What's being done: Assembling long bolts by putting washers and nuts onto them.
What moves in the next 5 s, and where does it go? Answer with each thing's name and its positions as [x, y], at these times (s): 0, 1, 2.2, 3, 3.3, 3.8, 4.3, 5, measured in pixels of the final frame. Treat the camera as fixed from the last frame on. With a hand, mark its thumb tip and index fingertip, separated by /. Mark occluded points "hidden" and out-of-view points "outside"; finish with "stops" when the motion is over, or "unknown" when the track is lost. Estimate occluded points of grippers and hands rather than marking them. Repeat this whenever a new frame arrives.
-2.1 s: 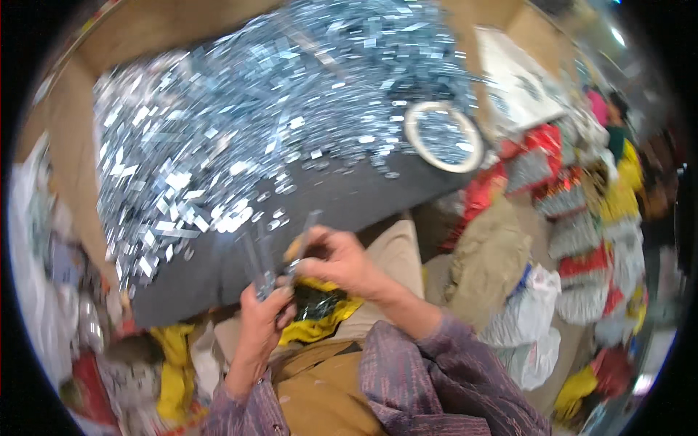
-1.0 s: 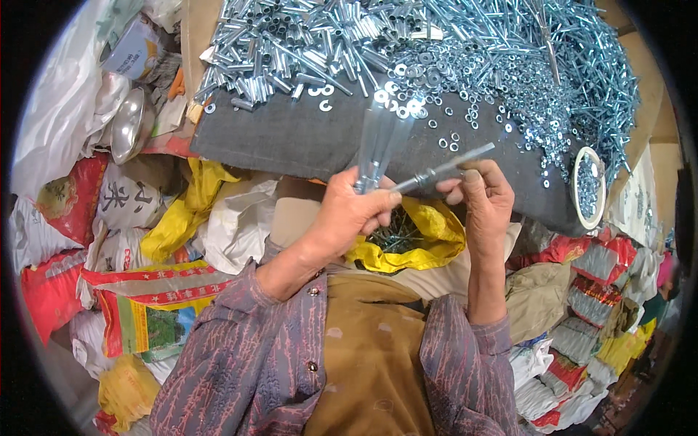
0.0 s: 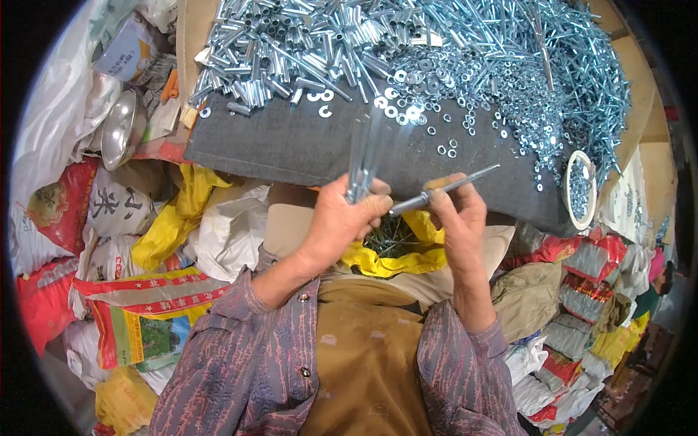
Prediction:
long steel bolt with sleeve: hidden [388, 165] [416, 185] [424, 198] [425, 205] [438, 218] [481, 213] [465, 208]
long steel bolt with sleeve: hidden [370, 155] [389, 166] [401, 175] [405, 180] [419, 188] [441, 190] hidden
long steel bolt with sleeve: hidden [357, 153] [376, 163] [390, 173] [392, 178] [407, 184] [427, 186] hidden
long steel bolt with sleeve: hidden [346, 155] [366, 162] [380, 172] [383, 175] [396, 182] [414, 184] hidden
left hand: [385, 199]/[384, 190] [377, 183]/[382, 187] [398, 204]/[394, 207] [402, 214]/[394, 215] [400, 219]/[393, 222] [410, 232]/[406, 235] [433, 228]/[429, 237] [423, 221]/[419, 220]
right hand: [434, 195]/[429, 190] [440, 126]/[441, 118] [495, 143]/[501, 129] [453, 183]/[461, 175] [451, 190]/[460, 184] [463, 206]/[471, 194] [485, 217]/[487, 200] [480, 206]/[478, 193]

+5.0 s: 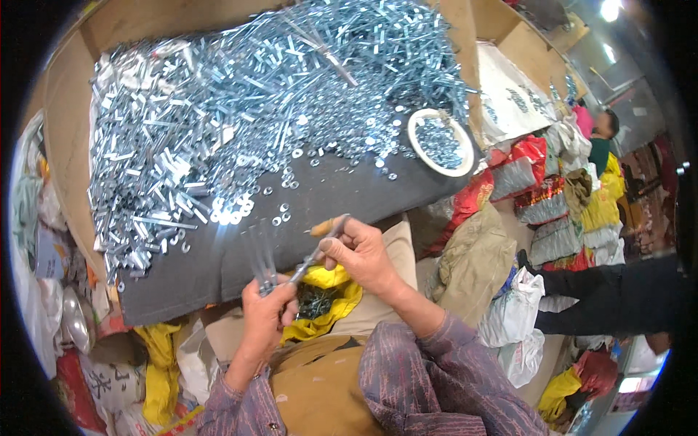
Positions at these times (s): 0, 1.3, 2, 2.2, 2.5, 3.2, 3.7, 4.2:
long steel bolt with sleeve: [316, 253] [285, 254] [293, 257] [308, 269] hidden hidden hidden hidden
long steel bolt with sleeve: hidden hidden hidden [219, 257] [240, 259] [249, 252] [270, 254] [280, 266]
long steel bolt with sleeve: hidden hidden hidden [212, 262] [232, 264] [235, 263] [255, 263] [261, 270]
long steel bolt with sleeve: hidden hidden hidden [208, 267] [228, 270] [229, 269] [248, 269] [253, 274]
left hand: [291, 284]/[290, 285] [268, 284]/[260, 281] [267, 285]/[264, 285] [237, 281]/[244, 269] [250, 286]/[260, 269] [251, 283]/[257, 270] [267, 284]/[270, 274] [276, 294]/[285, 291]
right hand: [322, 245]/[319, 233] [277, 259]/[277, 258] [285, 263]/[287, 263] [298, 281]/[296, 268] [263, 225]/[264, 208] [276, 185]/[280, 179] [273, 213]/[274, 215] [282, 233]/[284, 229]

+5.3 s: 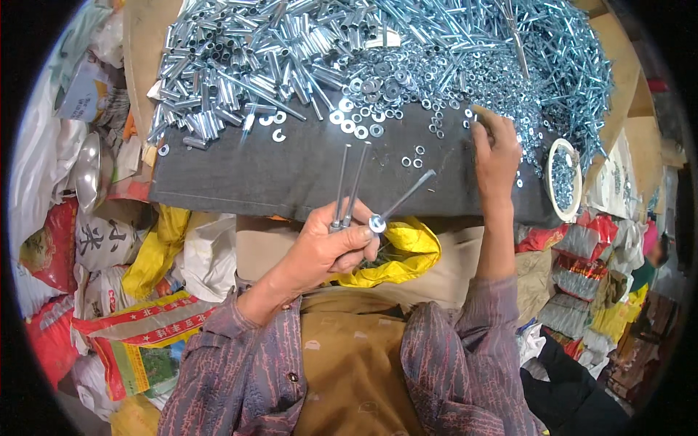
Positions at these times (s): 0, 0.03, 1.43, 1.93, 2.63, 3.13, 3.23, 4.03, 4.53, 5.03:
long steel bolt with sleeve: [399, 203] [400, 203] [416, 211] [418, 203] [416, 200] [411, 194] [411, 199] hidden hidden hidden
long steel bolt with sleeve: [354, 191] [356, 190] [363, 194] [358, 187] [358, 189] [353, 184] [353, 183] [359, 173] [373, 181] [383, 196]
long steel bolt with sleeve: [340, 191] [342, 192] [347, 194] [344, 189] [347, 190] [343, 185] [355, 222] [340, 180] [342, 185] [350, 188]
left hand: [366, 229]/[371, 225] [368, 232]/[372, 227] [369, 227]/[371, 231] [367, 223]/[365, 223] [373, 227]/[371, 226] [370, 223]/[369, 221] [369, 223]/[366, 218] [347, 209]/[362, 209] [356, 207]/[363, 202] [363, 221]/[366, 217]
right hand: [473, 128]/[472, 112] [474, 123]/[472, 109] [414, 220]/[412, 206] [426, 200]/[421, 187] [441, 182]/[424, 164] [419, 204]/[409, 186] [404, 204]/[398, 196] [394, 129]/[404, 127] [415, 122]/[420, 120] [418, 179]/[422, 168]

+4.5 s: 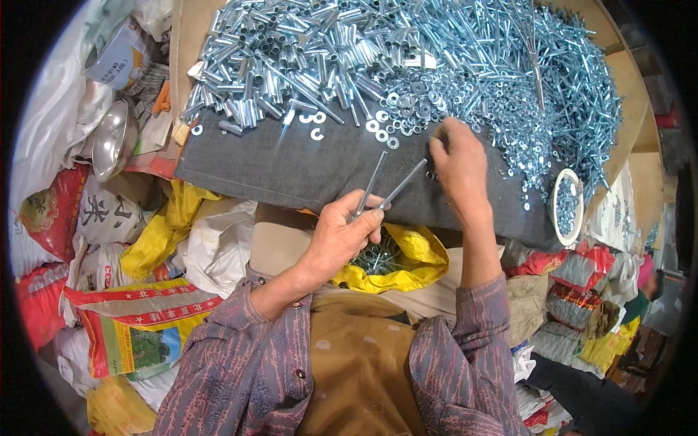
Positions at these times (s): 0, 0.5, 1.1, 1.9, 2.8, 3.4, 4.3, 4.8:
long steel bolt with sleeve: [398, 189] [407, 203] [408, 195] [427, 221] [436, 210] [439, 218] hidden hidden
long steel bolt with sleeve: [369, 189] [376, 192] [374, 190] [387, 198] [379, 194] [380, 198] [371, 182] [388, 190]
left hand: [380, 211]/[385, 207] [385, 224]/[387, 221] [388, 220]/[392, 217] [394, 228]/[398, 235] [394, 227]/[393, 227] [392, 229]/[390, 230] [362, 205]/[384, 201] [373, 213]/[379, 201]
right hand: [439, 139]/[443, 138] [440, 190]/[445, 181] [491, 145]/[496, 139] [420, 231]/[415, 220] [467, 196]/[447, 181] [434, 222]/[428, 210] [417, 160]/[422, 152] [417, 159]/[419, 154]

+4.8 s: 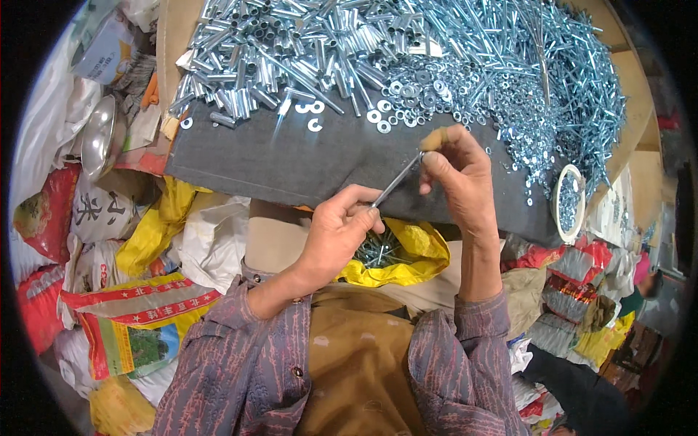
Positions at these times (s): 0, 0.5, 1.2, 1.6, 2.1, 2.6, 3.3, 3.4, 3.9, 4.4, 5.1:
long steel bolt with sleeve: [393, 185] [414, 218] [419, 205] [424, 213] [415, 216] [443, 213] [440, 206] [448, 216] [431, 222] [392, 245] hidden
left hand: [376, 209]/[382, 196] [386, 228]/[396, 222] [401, 225]/[406, 222] [401, 229]/[403, 227] [394, 233]/[398, 230] [406, 214]/[411, 230] [413, 224]/[415, 242] [413, 226]/[416, 246] [389, 249]/[382, 252] [367, 251]/[361, 242] [373, 256]/[373, 239]
right hand: [424, 154]/[426, 149] [462, 193]/[442, 192] [513, 155]/[519, 154] [460, 195]/[460, 187] [438, 207]/[437, 200] [442, 215]/[439, 185] [464, 206]/[450, 181] [455, 216]/[439, 195] [417, 225]/[415, 225] [507, 148]/[505, 140] [500, 68]/[499, 48]

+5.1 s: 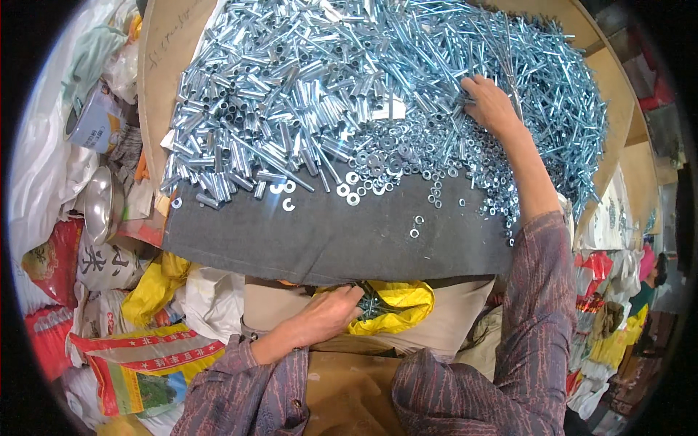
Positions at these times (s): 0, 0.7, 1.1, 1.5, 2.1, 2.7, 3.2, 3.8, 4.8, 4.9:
bunch of long steel bolts: [449, 85] [454, 98] [434, 135] [491, 93] [508, 102] [486, 189] [490, 189] [417, 192] [441, 203] [441, 207]
left hand: [358, 311]/[357, 296] [358, 306]/[354, 295] [360, 306]/[353, 296] [361, 308]/[360, 294] [361, 310]/[359, 298] [368, 318]/[366, 306] [418, 276]/[418, 250] [417, 219]/[419, 231] [392, 224]/[395, 233] [399, 234]/[400, 240]
right hand: [470, 106]/[467, 86] [468, 109]/[471, 97] [459, 150]/[453, 134] [478, 85]/[480, 84] [504, 93]/[498, 97] [483, 177]/[481, 164] [481, 180]/[470, 175] [424, 185]/[400, 182] [425, 204]/[405, 209] [428, 206]/[409, 208]

